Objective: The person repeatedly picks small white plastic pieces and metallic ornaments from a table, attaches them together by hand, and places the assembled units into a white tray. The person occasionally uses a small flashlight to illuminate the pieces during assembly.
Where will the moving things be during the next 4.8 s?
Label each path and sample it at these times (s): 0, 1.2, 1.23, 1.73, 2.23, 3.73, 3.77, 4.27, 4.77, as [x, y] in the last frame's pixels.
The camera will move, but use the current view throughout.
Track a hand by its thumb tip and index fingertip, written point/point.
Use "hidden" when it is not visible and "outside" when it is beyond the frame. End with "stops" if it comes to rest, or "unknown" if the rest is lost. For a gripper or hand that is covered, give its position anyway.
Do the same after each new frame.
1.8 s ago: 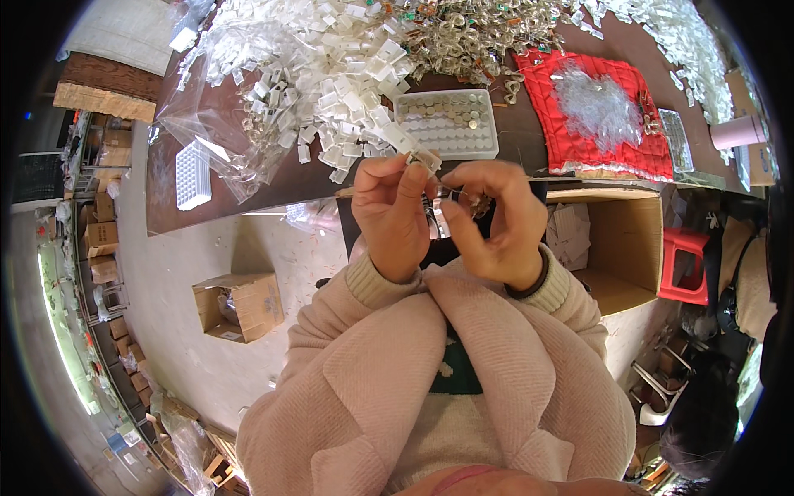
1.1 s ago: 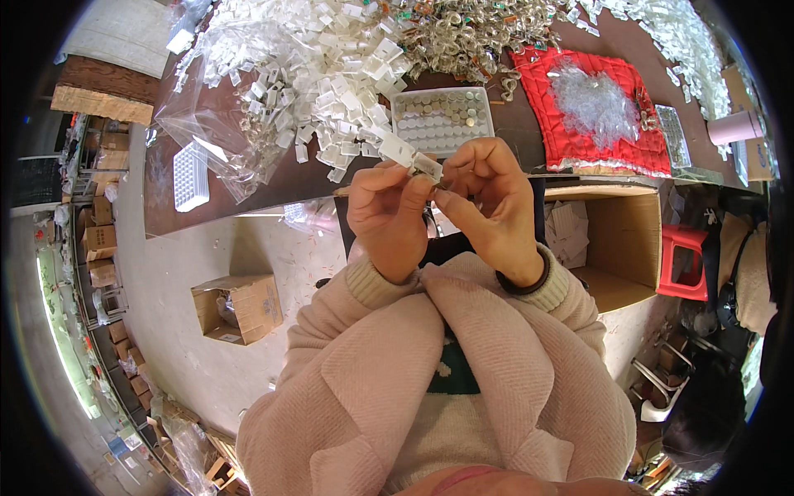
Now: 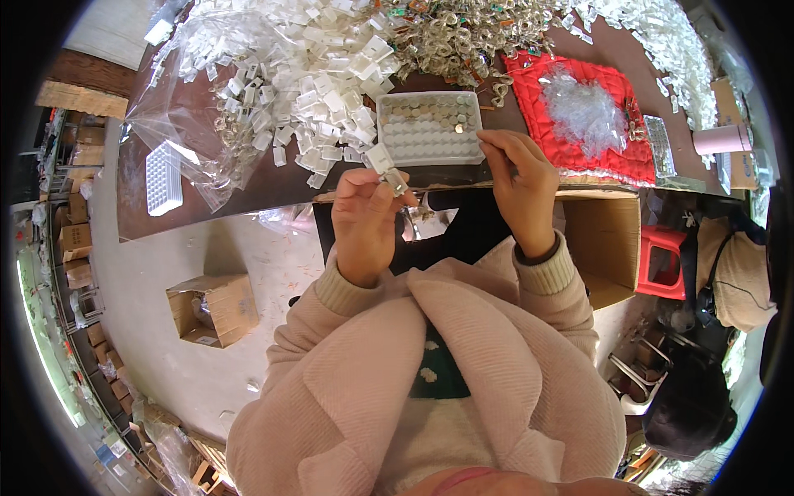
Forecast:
white plastic hinged casing: [387, 171] [410, 152] [412, 153] [413, 146] [412, 153] [417, 183] [416, 182] [430, 186] [444, 188]
metal clasp with LED module: [408, 221] [423, 202] [423, 202] [425, 215] [421, 206] [424, 212] [424, 212] [439, 225] [448, 227]
left hand: [380, 189]/[375, 174] [401, 177]/[396, 157] [402, 178]/[397, 158] [404, 174]/[404, 160] [400, 170]/[400, 158] [387, 177]/[418, 161] [387, 180]/[418, 162] [410, 179]/[424, 184] [429, 181]/[434, 186]
right hand: [486, 149]/[482, 138] [436, 172]/[431, 156] [436, 175]/[430, 158] [435, 188]/[418, 158] [479, 127]/[478, 117] [431, 196]/[426, 179] [430, 195]/[426, 178] [455, 211]/[450, 183] [569, 151]/[572, 145]

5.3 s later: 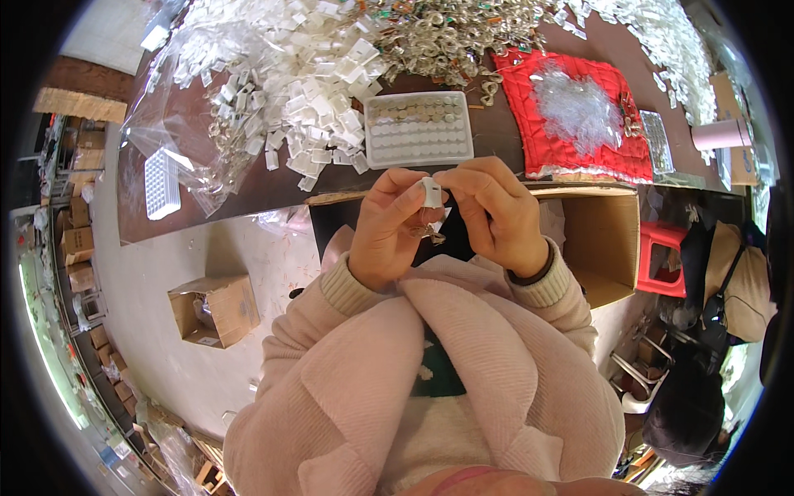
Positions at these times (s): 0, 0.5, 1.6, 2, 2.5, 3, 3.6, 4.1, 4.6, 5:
white plastic hinged casing: [431, 193] [427, 202] [401, 189] [404, 193] [400, 200] hidden hidden [381, 203] [366, 207] [360, 212]
metal clasp with LED module: [431, 232] [407, 236] [411, 226] [415, 229] hidden hidden hidden [404, 236] [395, 233] hidden
white plastic hinged casing: hidden hidden hidden hidden hidden hidden [328, 151] [414, 177] [380, 183] [374, 184]
metal clasp with LED module: hidden hidden [502, 101] [485, 132] [452, 190] [415, 193] [425, 204] [440, 202] [416, 209] [418, 217]
left hand: [411, 187]/[417, 176] [416, 198]/[418, 184] [388, 174]/[411, 167] [393, 177]/[413, 175] [433, 194]/[431, 180] [382, 190]/[381, 183] [318, 171]/[315, 162] [402, 207]/[409, 183] [397, 202]/[380, 183] [392, 207]/[372, 190]
right hand: [463, 194]/[446, 172] [440, 207]/[427, 186] [502, 115]/[507, 105] [481, 103]/[481, 90] [455, 193]/[451, 177] [431, 199]/[418, 187] [422, 198]/[421, 186] [440, 196]/[436, 176] [418, 198]/[416, 183] [411, 214]/[404, 193]

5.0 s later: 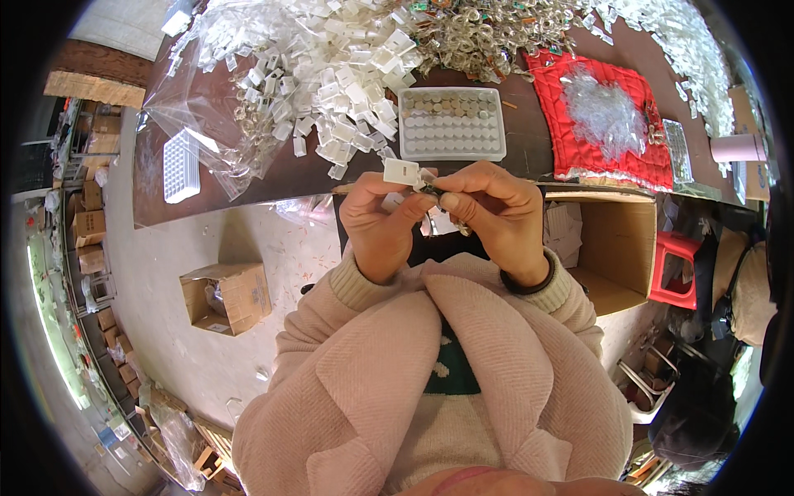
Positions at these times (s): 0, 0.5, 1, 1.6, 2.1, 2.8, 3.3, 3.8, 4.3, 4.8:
white plastic hinged casing: [408, 175] [415, 166] [413, 161] [415, 157] [411, 153] [426, 145] [433, 175] [416, 148] [424, 169] [434, 169]
metal clasp with LED module: [452, 211] [443, 205] [427, 194] [426, 207] [421, 205] [438, 198] [436, 209] [427, 206] [428, 210] [438, 201]
left hand: [425, 200]/[406, 181] [424, 196]/[405, 177] [417, 185]/[404, 173] [407, 174]/[401, 164] [404, 171]/[401, 160] [422, 173]/[417, 158] [419, 165]/[421, 161] [407, 169]/[413, 163] [410, 166]/[409, 158] [423, 161]/[425, 155]
right hand: [445, 207]/[439, 186] [448, 196]/[456, 176] [439, 197]/[436, 179] [500, 118]/[496, 109] [485, 122]/[486, 112] [448, 173]/[446, 155] [439, 173]/[429, 159] [442, 181]/[426, 167] [467, 125]/[463, 116] [453, 165]/[443, 158]

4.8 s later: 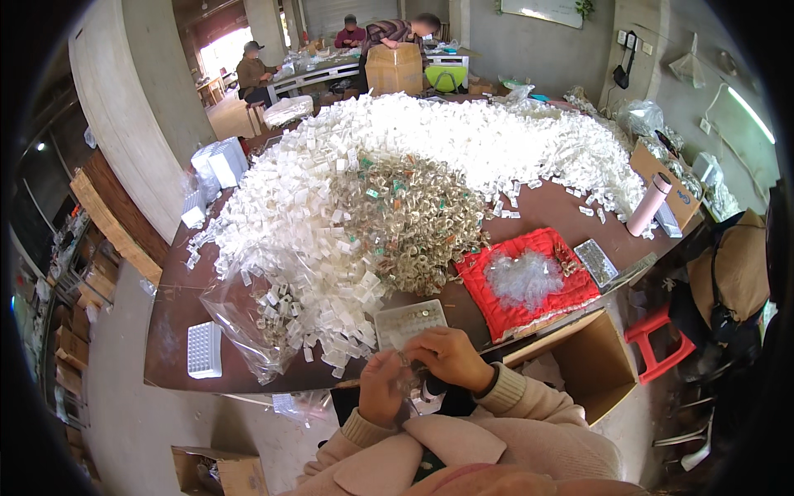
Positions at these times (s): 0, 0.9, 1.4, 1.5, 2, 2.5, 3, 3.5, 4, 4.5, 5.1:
white plastic hinged casing: [404, 361] [417, 362] [412, 368] [413, 367] [433, 367] [434, 368] [436, 369] [439, 370] [433, 373] [426, 371] [415, 375]
metal clasp with LED module: [412, 382] [413, 400] [416, 396] [417, 396] [439, 395] [437, 395] [439, 396] [440, 397] [432, 400] [426, 396] [420, 396]
left hand: [397, 357]/[398, 353] [402, 373]/[408, 364] [399, 367]/[409, 358] [395, 370]/[410, 354] [422, 368]/[427, 365] [421, 368]/[426, 363] [424, 367]/[428, 363] [428, 370]/[429, 363] [424, 372]/[423, 367] [415, 368]/[420, 361] [416, 369]/[417, 364]
right hand: [416, 355]/[409, 352] [420, 353]/[416, 345] [423, 376]/[418, 367] [424, 374]/[417, 365] [450, 382]/[442, 365] [504, 326]/[503, 315] [506, 315]/[502, 308] [453, 366]/[443, 352] [447, 374]/[442, 357] [459, 331]/[457, 325] [477, 255]/[474, 245]

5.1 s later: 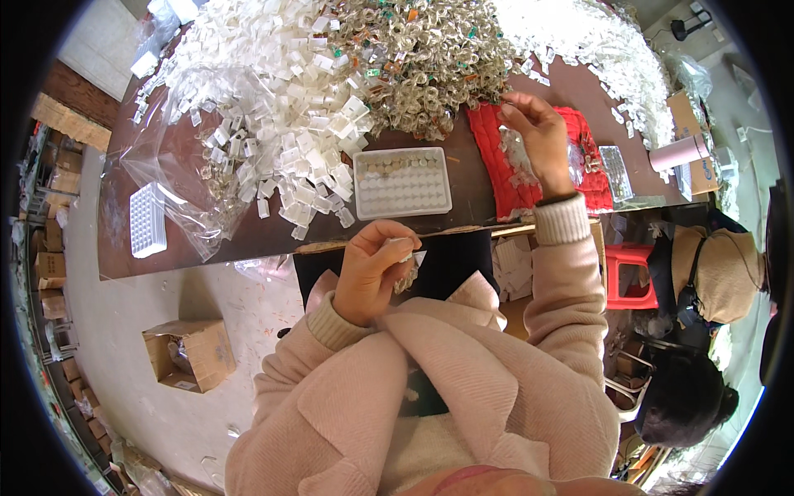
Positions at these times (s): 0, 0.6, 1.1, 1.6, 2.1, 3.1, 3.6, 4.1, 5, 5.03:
white plastic hinged casing: [402, 249] [387, 257] hidden hidden hidden hidden hidden hidden hidden hidden
white plastic hinged casing: hidden hidden hidden hidden [329, 221] [371, 229] [368, 240] [363, 233] [367, 228] [368, 228]
metal clasp with LED module: [502, 99] [420, 245] [403, 238] [417, 233] [414, 234] [400, 242] [393, 251] [425, 255] [413, 256] [414, 258]
left hand: [404, 241]/[405, 234] [406, 252]/[406, 241] [393, 243]/[394, 237] [264, 156]/[247, 136] [332, 231]/[330, 228] [377, 255]/[365, 226] [382, 260]/[368, 244] [378, 255]/[359, 245] [357, 241]/[357, 234] [356, 240]/[358, 234]
right hand: [500, 108]/[498, 96] [427, 251]/[425, 234] [422, 247]/[413, 233] [425, 242]/[426, 232] [423, 241]/[423, 231] [408, 245]/[407, 233] [398, 262]/[395, 241] [395, 256]/[395, 235] [385, 261]/[399, 251] [384, 261]/[398, 252]

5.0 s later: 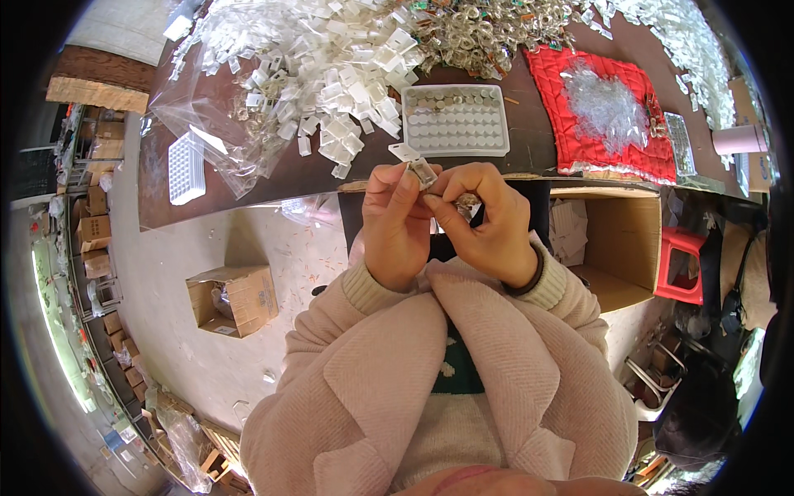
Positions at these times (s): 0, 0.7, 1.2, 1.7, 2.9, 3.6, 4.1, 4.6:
white plastic hinged casing: [414, 164] [409, 160] [409, 162] [421, 154] [437, 147] [411, 139] stops
metal clasp with LED module: [464, 201] [467, 197] [454, 205] [445, 201] [450, 191] [427, 191] stops
left hand: [401, 178]/[403, 170] [405, 182]/[396, 172] [395, 177]/[401, 173] [409, 170]/[408, 161] [426, 166]/[425, 153] [411, 160]/[410, 150] [405, 159]/[402, 148] [402, 157]/[401, 147]
right hand: [432, 202]/[447, 192] [437, 188]/[459, 173] [432, 197]/[426, 175] [528, 93]/[523, 80] [475, 144]/[471, 129] [446, 165]/[431, 140] [456, 123]/[440, 105] [446, 129]/[435, 119]

